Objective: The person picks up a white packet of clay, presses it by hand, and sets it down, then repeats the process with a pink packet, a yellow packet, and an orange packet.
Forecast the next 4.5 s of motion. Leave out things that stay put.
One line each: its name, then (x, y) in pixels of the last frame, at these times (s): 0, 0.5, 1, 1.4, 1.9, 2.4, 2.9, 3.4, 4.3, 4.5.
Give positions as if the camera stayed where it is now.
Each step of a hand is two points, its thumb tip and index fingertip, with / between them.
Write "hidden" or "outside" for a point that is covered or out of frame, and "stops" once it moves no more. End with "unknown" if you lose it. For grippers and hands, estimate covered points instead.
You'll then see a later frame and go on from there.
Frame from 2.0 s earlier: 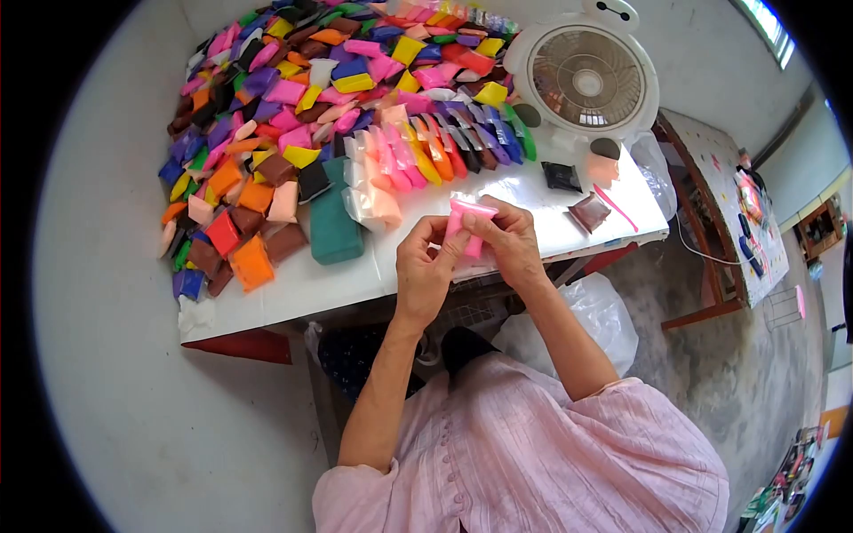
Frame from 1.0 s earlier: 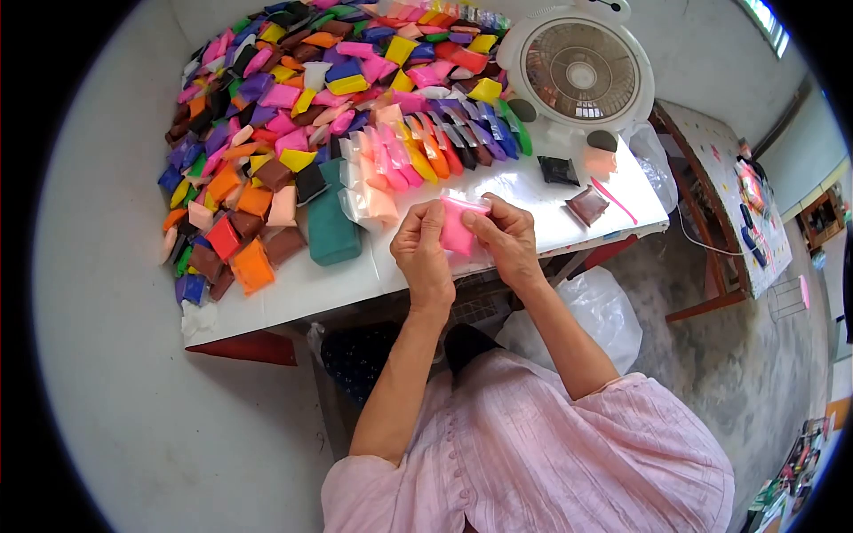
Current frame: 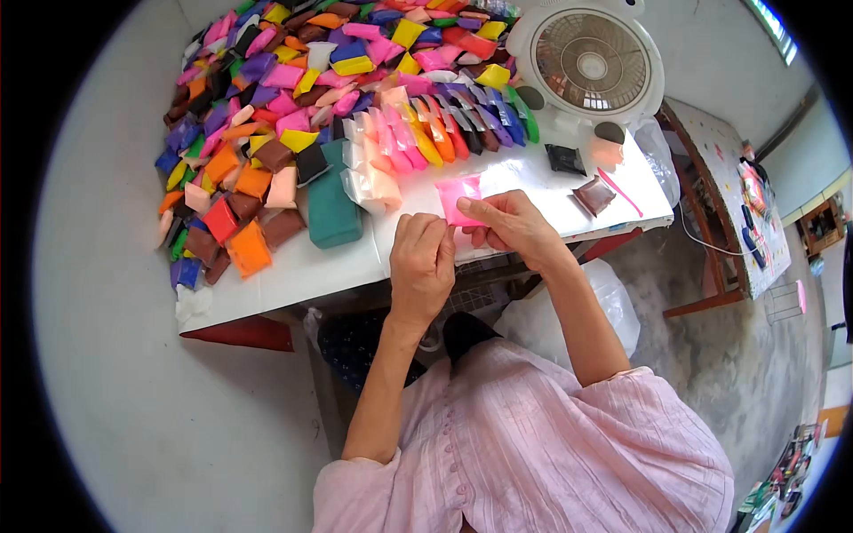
light pink clay packet: (460, 201) (474, 205) (475, 206) (471, 218) (477, 228) (480, 217) (477, 216) (467, 216) (466, 225) (468, 228)
left hand: (451, 228)/(448, 231) (466, 206)/(470, 216) (466, 209)/(471, 220) (463, 207)/(468, 216) (472, 210)/(477, 223) (466, 221)/(471, 227) (478, 229)/(472, 209) (464, 216)/(467, 212) (438, 237)/(436, 219) (446, 254)/(441, 234)
right hand: (461, 203)/(466, 229) (472, 212)/(469, 225) (472, 216)/(473, 230) (470, 218)/(478, 240) (481, 210)/(487, 234) (479, 194)/(474, 219) (489, 201)/(486, 242) (472, 223)/(480, 220) (486, 241)/(479, 224) (493, 245)/(494, 228)

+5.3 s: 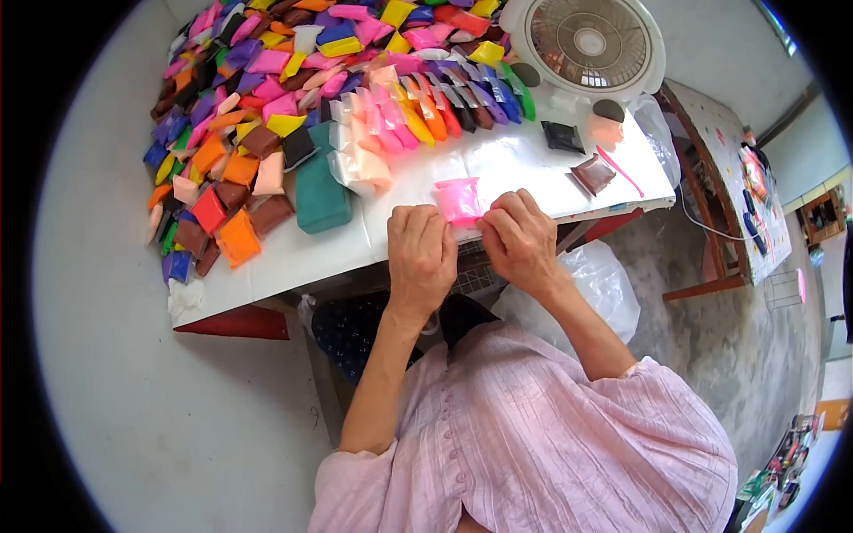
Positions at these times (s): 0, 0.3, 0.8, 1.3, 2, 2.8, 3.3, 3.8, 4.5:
light pink clay packet: (458, 203) (463, 200) (463, 199) (447, 196) (390, 159) (391, 160) stops
hot pink clay packet: (199, 133) (199, 133) (199, 133) (199, 133) (199, 133) (199, 133) (199, 133) (220, 133) (283, 138)
left hand: (446, 228)/(446, 223) (453, 229)/(455, 221) (446, 240)/(446, 237) (439, 222)/(431, 177) (339, 218)/(336, 198) (342, 231)/(339, 208) (266, 204)/(262, 186) (191, 142)/(184, 129) (272, 161)/(280, 152)
right hand: (483, 223)/(491, 220) (489, 220)/(497, 219) (449, 219)/(476, 201) (441, 218)/(443, 172) (391, 181)/(396, 150) (397, 185)/(407, 155) (425, 196)/(429, 185) (425, 194)/(428, 188) (422, 188)/(427, 174)

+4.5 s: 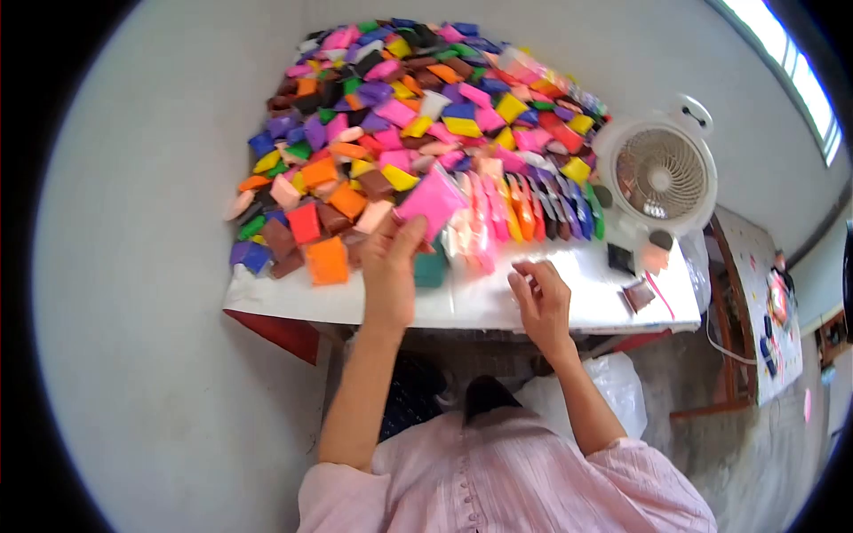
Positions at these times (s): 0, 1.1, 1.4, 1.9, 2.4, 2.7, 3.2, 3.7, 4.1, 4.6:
hot pink clay packet: (432, 203) (533, 284) (541, 287) (546, 296) (540, 297) (540, 290) (546, 296) stops
left hand: (418, 218)/(423, 212) (518, 288)/(518, 280) (529, 300)/(532, 293) (535, 303)/(533, 306) (536, 305)/(536, 302) (530, 307)/(527, 282) (528, 299)/(544, 277) (545, 301)/(532, 265) (540, 297)/(541, 286) (537, 295)/(542, 284)
right hand: (513, 279)/(519, 268) (529, 277)/(526, 280) (543, 277)/(536, 288) (531, 289)/(530, 289) (545, 277)/(541, 279) (557, 282)/(552, 276) (566, 281)/(561, 277) (544, 290)/(546, 288) (546, 287)/(546, 286) (549, 283)/(546, 286)

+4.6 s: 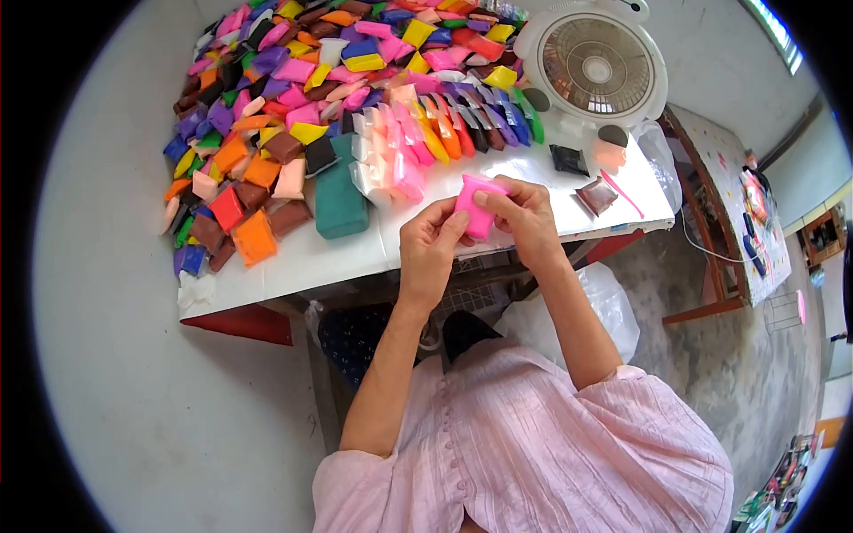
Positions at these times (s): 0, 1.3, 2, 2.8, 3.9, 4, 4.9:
hot pink clay packet: (478, 208) (476, 216) (483, 206) (422, 171) stops
left hand: (466, 213)/(472, 199) (462, 238)/(459, 235) (458, 236)/(458, 224) (427, 219)/(421, 195) (421, 223)/(418, 202) (419, 224)/(416, 206) (387, 234)/(395, 227)
right hand: (479, 197)/(477, 201) (495, 239)/(506, 235) (486, 211)/(491, 229) (433, 193)/(441, 170) (435, 191)/(447, 178) (444, 200)/(458, 192) (445, 203)/(457, 201)

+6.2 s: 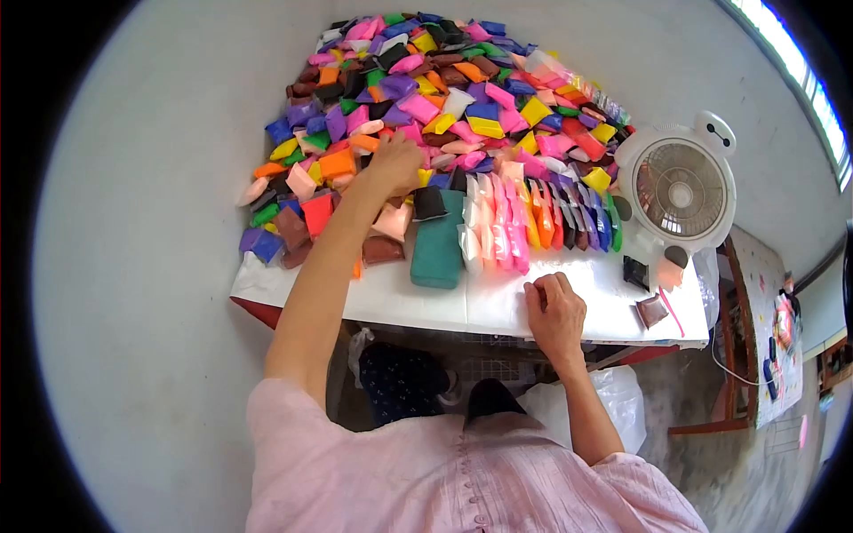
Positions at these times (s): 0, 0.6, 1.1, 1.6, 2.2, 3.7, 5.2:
yellow clay packet: (424, 176) (531, 265) (549, 302) (547, 290) (544, 294) (546, 303) (552, 300)
left hand: (402, 175)/(417, 166) (531, 272)/(529, 248) (555, 307)/(549, 296) (545, 295)/(542, 283) (543, 295)/(539, 283) (548, 305)/(547, 295) (533, 319)/(533, 315)
right hand: (530, 287)/(540, 291) (553, 281)/(553, 266) (551, 297)/(555, 295) (541, 295)/(542, 287) (560, 286)/(552, 287) (547, 288)/(549, 292) (558, 324)/(569, 325)

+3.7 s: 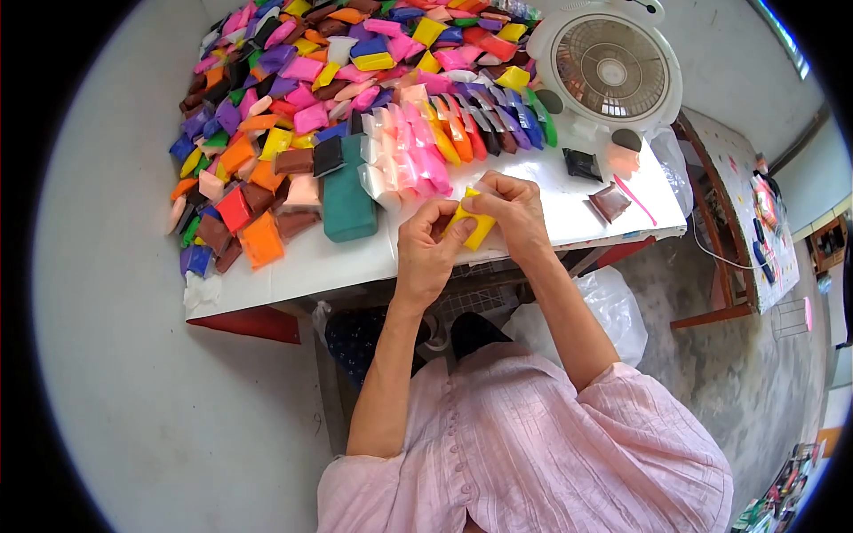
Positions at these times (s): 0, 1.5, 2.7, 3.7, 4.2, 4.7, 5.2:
yellow clay packet: (472, 220) (479, 215) (483, 212) (457, 164) stops
left hand: (474, 221)/(471, 211) (464, 241)/(462, 237) (454, 226)/(466, 189) (426, 210)/(433, 194) (429, 210)/(436, 197) (360, 210)/(359, 185) (271, 182)/(256, 157)
right hand: (468, 202)/(473, 207) (496, 239)/(509, 237) (479, 230)/(484, 197) (460, 188)/(465, 160) (458, 185)/(468, 159) (480, 196)/(488, 182) (478, 201)/(485, 194)

